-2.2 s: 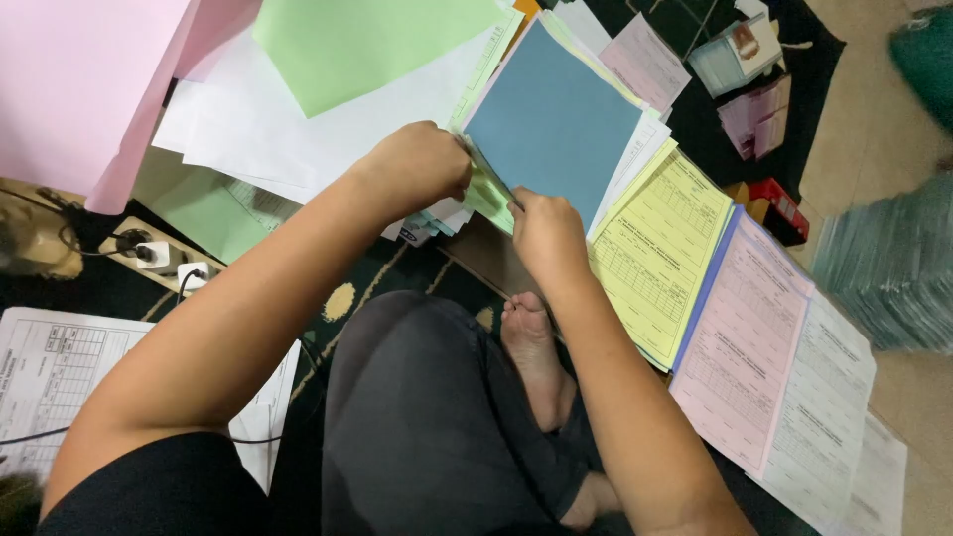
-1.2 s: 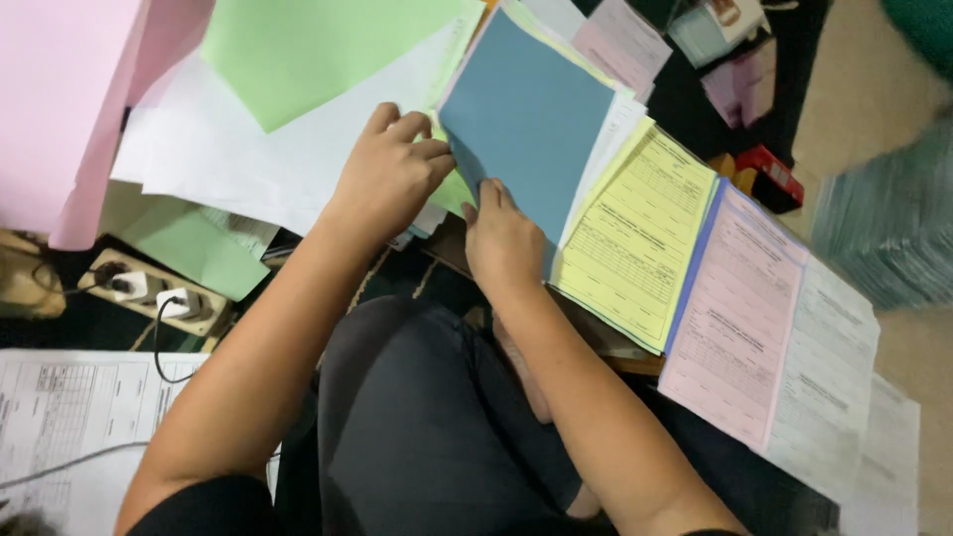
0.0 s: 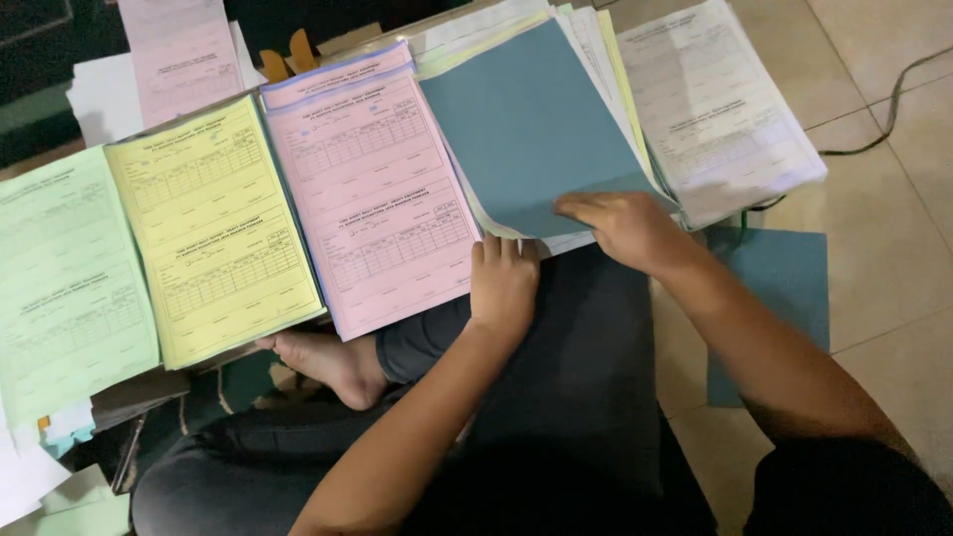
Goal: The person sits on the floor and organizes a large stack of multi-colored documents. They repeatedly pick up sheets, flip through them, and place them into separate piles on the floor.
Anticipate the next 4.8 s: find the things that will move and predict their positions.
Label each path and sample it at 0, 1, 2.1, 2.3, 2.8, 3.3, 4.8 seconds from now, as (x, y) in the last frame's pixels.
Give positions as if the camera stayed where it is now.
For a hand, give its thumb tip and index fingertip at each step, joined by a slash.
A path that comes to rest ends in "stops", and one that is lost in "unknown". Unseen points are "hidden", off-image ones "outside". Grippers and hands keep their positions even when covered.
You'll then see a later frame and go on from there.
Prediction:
multi-colored paper stack with blue cover sheet: (533, 134) (556, 140) (543, 136) (546, 138) (551, 149) (491, 102) (204, 204)
left hand: (523, 255)/(526, 242) (516, 254)/(521, 256) (529, 275)/(530, 249) (525, 267)/(530, 252) (516, 260)/(525, 263) (378, 323)/(351, 291) (257, 319)/(244, 300)
right hand: (593, 213)/(556, 204) (581, 229)/(585, 237) (576, 225)/(566, 218) (583, 234)/(565, 218) (598, 245)/(562, 217) (575, 155)/(557, 140) (279, 268)/(279, 256)

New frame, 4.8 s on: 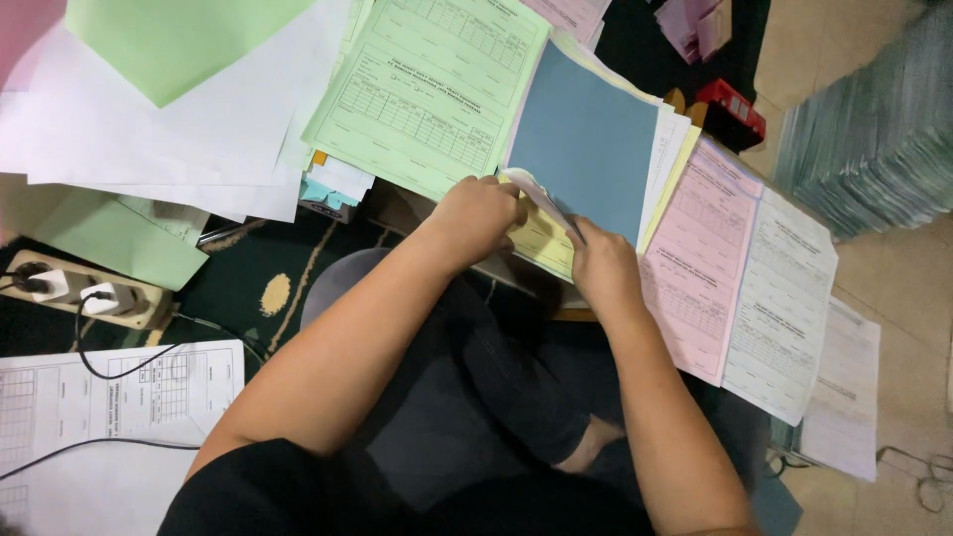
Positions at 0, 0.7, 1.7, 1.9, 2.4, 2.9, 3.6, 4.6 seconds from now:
multi-colored paper stack with blue cover sheet: (588, 149) (623, 141) (483, 88) (597, 156) (790, 321) (805, 319) (719, 258) (591, 137)
left hand: (506, 245)/(514, 223) (473, 167)/(467, 136) (445, 166)/(470, 156) (624, 329)/(654, 308) (702, 396)/(707, 393) (763, 397)/(764, 396) (624, 338)/(626, 328) (510, 249)/(515, 221)
right hand: (572, 234)/(571, 223) (647, 211)/(662, 216) (495, 121)/(485, 133) (758, 199)/(768, 190) (798, 370)/(796, 357) (742, 397)/(753, 371) (705, 352)/(688, 325) (576, 230)/(580, 236)

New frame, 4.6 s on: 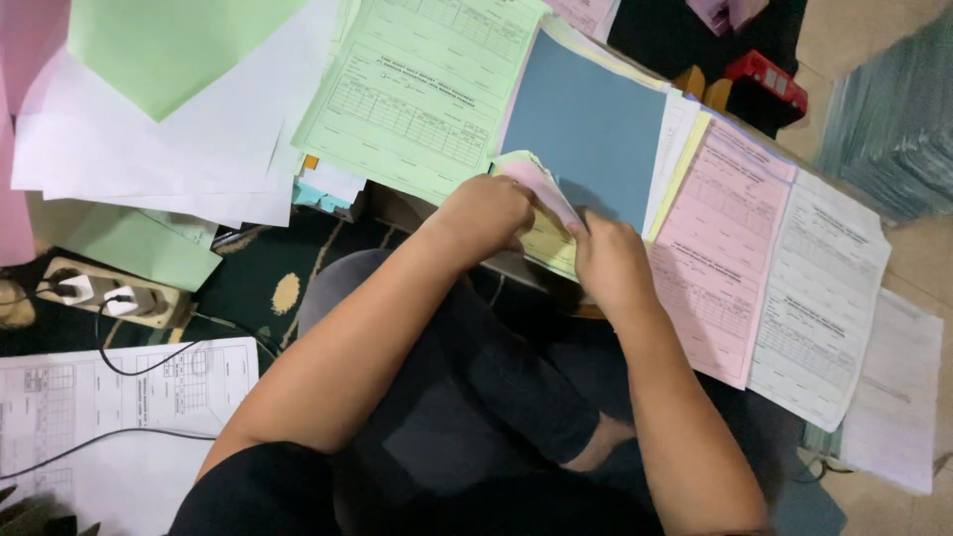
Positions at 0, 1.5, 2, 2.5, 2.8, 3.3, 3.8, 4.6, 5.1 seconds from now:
multi-colored paper stack with blue cover sheet: (588, 141) (587, 146) (594, 155) (603, 156) (602, 156) (603, 160) (599, 152) stops
left hand: (513, 249)/(518, 223) (520, 239)/(524, 228) (506, 211)/(499, 197) (518, 230)/(493, 202) (523, 240)/(491, 198) (522, 231)/(506, 197) (511, 259)/(523, 232) (518, 262)/(523, 238) (548, 255)/(548, 248)
right hand: (575, 230)/(580, 236) (572, 261)/(580, 249) (593, 244)/(597, 267) (590, 247)/(594, 269) (590, 247)/(592, 262) (588, 251)/(593, 267) (587, 248)/(591, 262) (584, 255)/(590, 243) (589, 254)/(593, 245)

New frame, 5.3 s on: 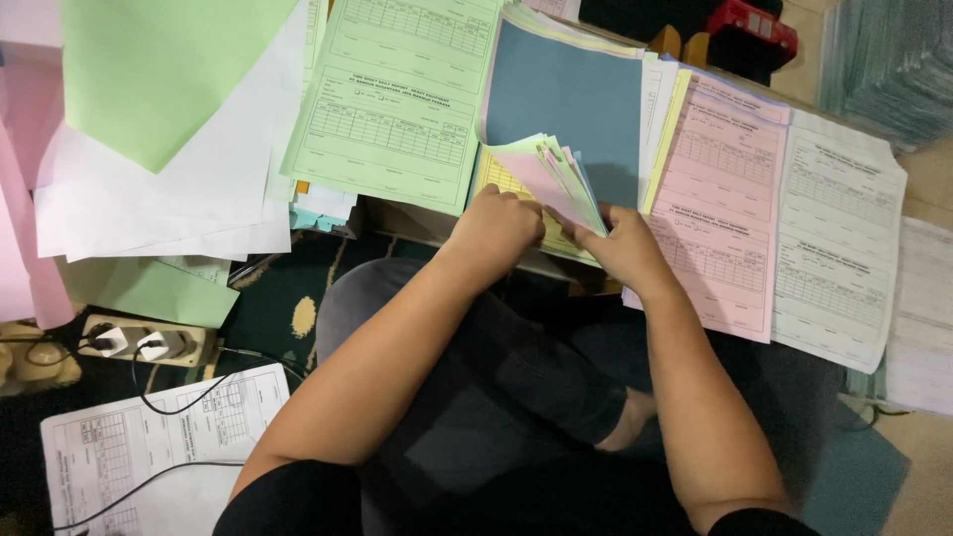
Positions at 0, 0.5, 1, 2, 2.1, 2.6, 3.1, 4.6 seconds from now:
multi-colored paper stack with blue cover sheet: (566, 122) (582, 135) (594, 146) (600, 150) (600, 149) (600, 151) (603, 150) (462, 29)
left hand: (528, 228)/(531, 230) (529, 206)/(510, 174) (517, 199)/(495, 164) (503, 199)/(509, 157) (510, 203)/(498, 159) (508, 216)/(489, 212) (526, 201)/(502, 203) (367, 196)/(369, 153)
right hand: (574, 233)/(579, 220) (587, 226)/(592, 243) (581, 233)/(583, 238) (588, 236)/(587, 219) (588, 237)/(587, 219) (586, 241)/(585, 225) (581, 236)/(586, 254) (469, 109)/(471, 106)

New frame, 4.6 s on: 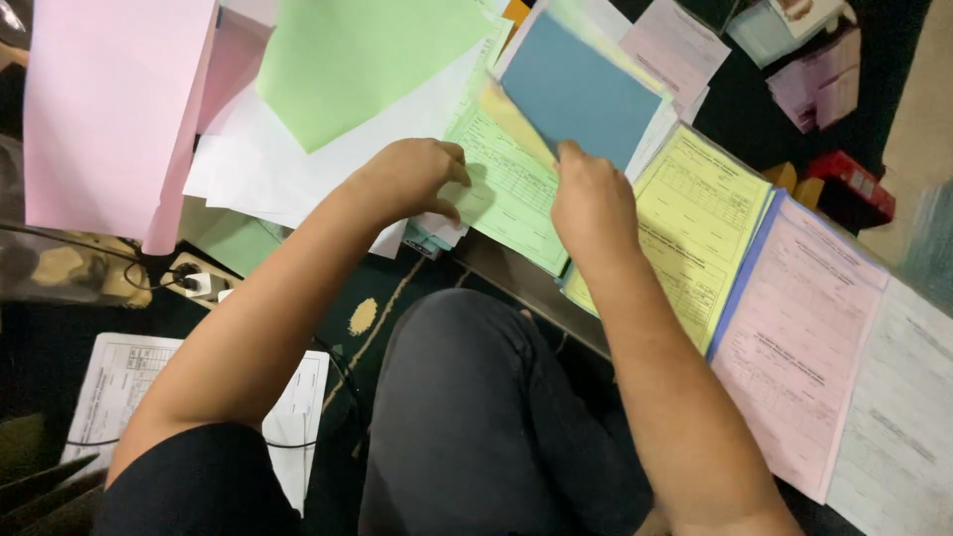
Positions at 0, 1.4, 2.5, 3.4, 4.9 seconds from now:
multi-colored paper stack with blue cover sheet: (578, 101) (802, 249) (929, 400) (809, 325) (675, 210)
left hand: (451, 223)/(461, 186) (733, 460)/(753, 448) (794, 429)/(824, 423) (753, 380)/(746, 378) (596, 301)/(594, 296)
right hand: (567, 169)/(566, 165) outside (910, 482)/(892, 451) (793, 417)/(804, 425) (643, 330)/(656, 297)

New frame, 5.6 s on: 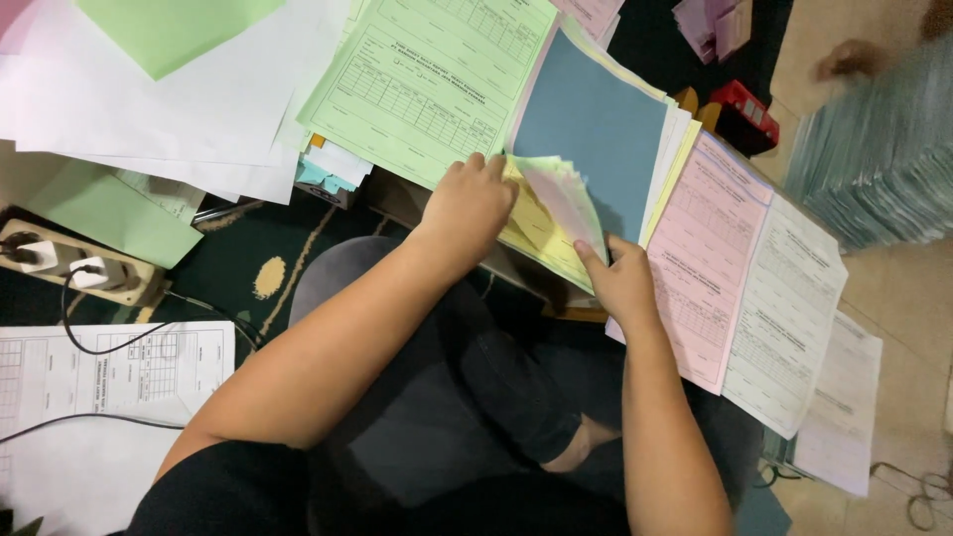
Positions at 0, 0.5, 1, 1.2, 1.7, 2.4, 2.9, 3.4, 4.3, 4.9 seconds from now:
multi-colored paper stack with blue cover sheet: (593, 146) (590, 149) (596, 148) (599, 146) (606, 150) (611, 156) (606, 166) (604, 154) stops
left hand: (495, 210)/(502, 189) (517, 222)/(493, 194) (525, 229)/(498, 183) (530, 233)/(500, 184) (531, 234)/(502, 187) (527, 214)/(518, 181) (531, 213)/(517, 200) (521, 201)/(503, 192) (519, 206)/(507, 183) (522, 218)/(509, 170)
right hand: (580, 248)/(583, 244) (585, 246)/(589, 255) (585, 246)/(589, 261) (587, 247)/(591, 263) (588, 248)/(591, 263) (594, 248)/(592, 248) (587, 251)/(588, 245) (589, 251)/(591, 247) (591, 252)/(592, 246) (589, 252)/(593, 239)

